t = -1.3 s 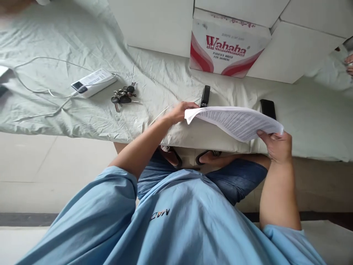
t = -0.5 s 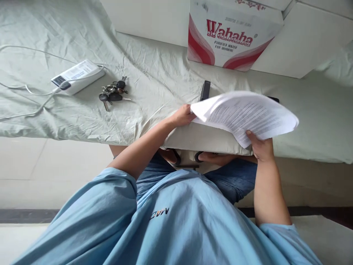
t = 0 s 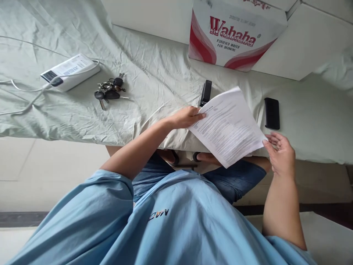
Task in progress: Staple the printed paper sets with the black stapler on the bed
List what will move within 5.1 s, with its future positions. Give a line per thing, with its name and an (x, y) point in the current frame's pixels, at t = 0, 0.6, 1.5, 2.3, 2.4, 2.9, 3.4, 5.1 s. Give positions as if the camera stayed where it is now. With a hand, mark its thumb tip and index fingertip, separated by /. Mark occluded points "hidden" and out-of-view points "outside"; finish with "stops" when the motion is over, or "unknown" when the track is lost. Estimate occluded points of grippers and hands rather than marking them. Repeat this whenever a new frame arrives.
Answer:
stack of printed white papers: (228, 127) (226, 144) (215, 136) (220, 146) (225, 137) (219, 123) (220, 118) (229, 120)
left hand: (207, 116)/(198, 123) (200, 117)/(200, 114) (199, 99)/(203, 92) (199, 96)/(202, 89) (198, 90)/(199, 94) (206, 112)/(201, 114) (195, 101)/(197, 103) (200, 106)/(201, 109)
right hand: (259, 140)/(266, 133) (235, 118)/(237, 122) (234, 114)/(239, 122) (240, 123)/(237, 126) (248, 122)/(243, 120) (244, 111)/(242, 110) (247, 110)/(244, 115) unknown

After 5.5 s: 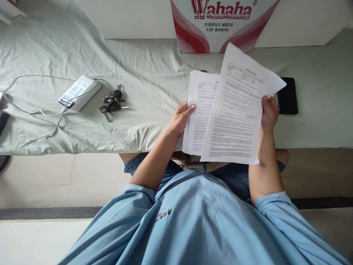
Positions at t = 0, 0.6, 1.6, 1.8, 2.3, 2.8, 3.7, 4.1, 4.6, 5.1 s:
stack of printed white papers: (229, 110) (222, 114) (221, 116) (220, 116) (220, 114) (218, 111) (261, 67) (234, 97) (237, 102) (248, 105)
left hand: (196, 104)/(201, 105) (198, 104)/(201, 105) (201, 108)/(203, 107) (200, 108)/(203, 108) (199, 106)/(202, 106) (197, 103)/(200, 103) (191, 102)/(193, 95) (193, 113)/(193, 102) (195, 119)/(195, 106) (197, 111)/(196, 111)
right hand: (264, 95)/(261, 103) (252, 95)/(253, 104) (249, 99)/(249, 105) (249, 99)/(249, 106) (252, 97)/(252, 103) (239, 167)/(236, 168) unknown

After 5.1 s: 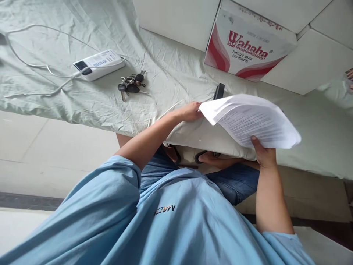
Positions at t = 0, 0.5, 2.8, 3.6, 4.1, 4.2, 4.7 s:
stack of printed white papers: (251, 121) (239, 126) (222, 137) (222, 137) (227, 137) (228, 136) (225, 134)
left hand: (207, 115)/(205, 115) (215, 111)/(203, 116) (205, 105)/(205, 101) (204, 108)/(215, 102) (210, 100)/(202, 110) (213, 105)/(203, 114) (213, 112)/(199, 115)
right hand: (250, 137)/(255, 128) (246, 152)/(247, 149) (246, 114)/(244, 120) (244, 114)/(243, 120) (252, 118)/(250, 122) (253, 118)/(251, 123) (250, 118)/(248, 120)

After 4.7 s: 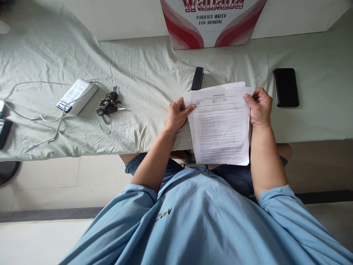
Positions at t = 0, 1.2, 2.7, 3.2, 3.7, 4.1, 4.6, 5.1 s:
stack of printed white papers: (220, 124) (219, 125) (221, 126) (221, 127) (227, 119) (232, 112) (238, 112) (248, 100)
right hand: (244, 95)/(247, 96) (243, 95)/(246, 101) (245, 93)/(248, 96) (269, 107)/(270, 109) (227, 164)/(226, 159) (230, 146)/(236, 136) (248, 126)/(253, 117) (254, 117)/(261, 104)

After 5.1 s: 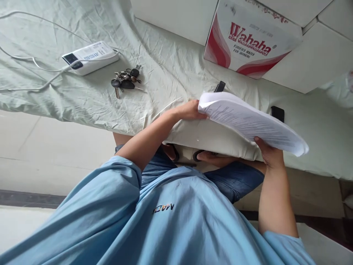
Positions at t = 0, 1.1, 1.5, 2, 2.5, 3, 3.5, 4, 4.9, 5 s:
stack of printed white papers: (251, 122) (238, 144) (232, 145) (224, 143) (217, 137) (221, 137) (222, 138) (222, 138) (225, 134) (225, 134)
right hand: (253, 137)/(259, 128) (252, 136)/(252, 135) (254, 133)/(250, 133) (243, 121)/(242, 122) (236, 113)/(240, 119) (241, 112)/(244, 120) (242, 111)/(245, 121) (246, 115)/(244, 118) (249, 114)/(249, 118) (251, 114)/(250, 119)

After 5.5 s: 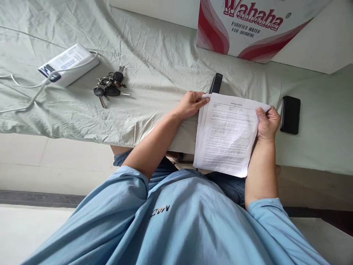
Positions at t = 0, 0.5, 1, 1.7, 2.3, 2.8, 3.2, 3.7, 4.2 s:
stack of printed white papers: (228, 134) (227, 135) (225, 135) (224, 135) (221, 136) (221, 133) (223, 127) stops
right hand: (258, 108)/(257, 112) (258, 106)/(257, 111) (290, 121)/(318, 109) (280, 116)/(301, 110) (282, 122)/(300, 114) (243, 125)/(248, 118) (248, 122)/(250, 121) (259, 121)/(257, 127) (263, 121)/(259, 127)

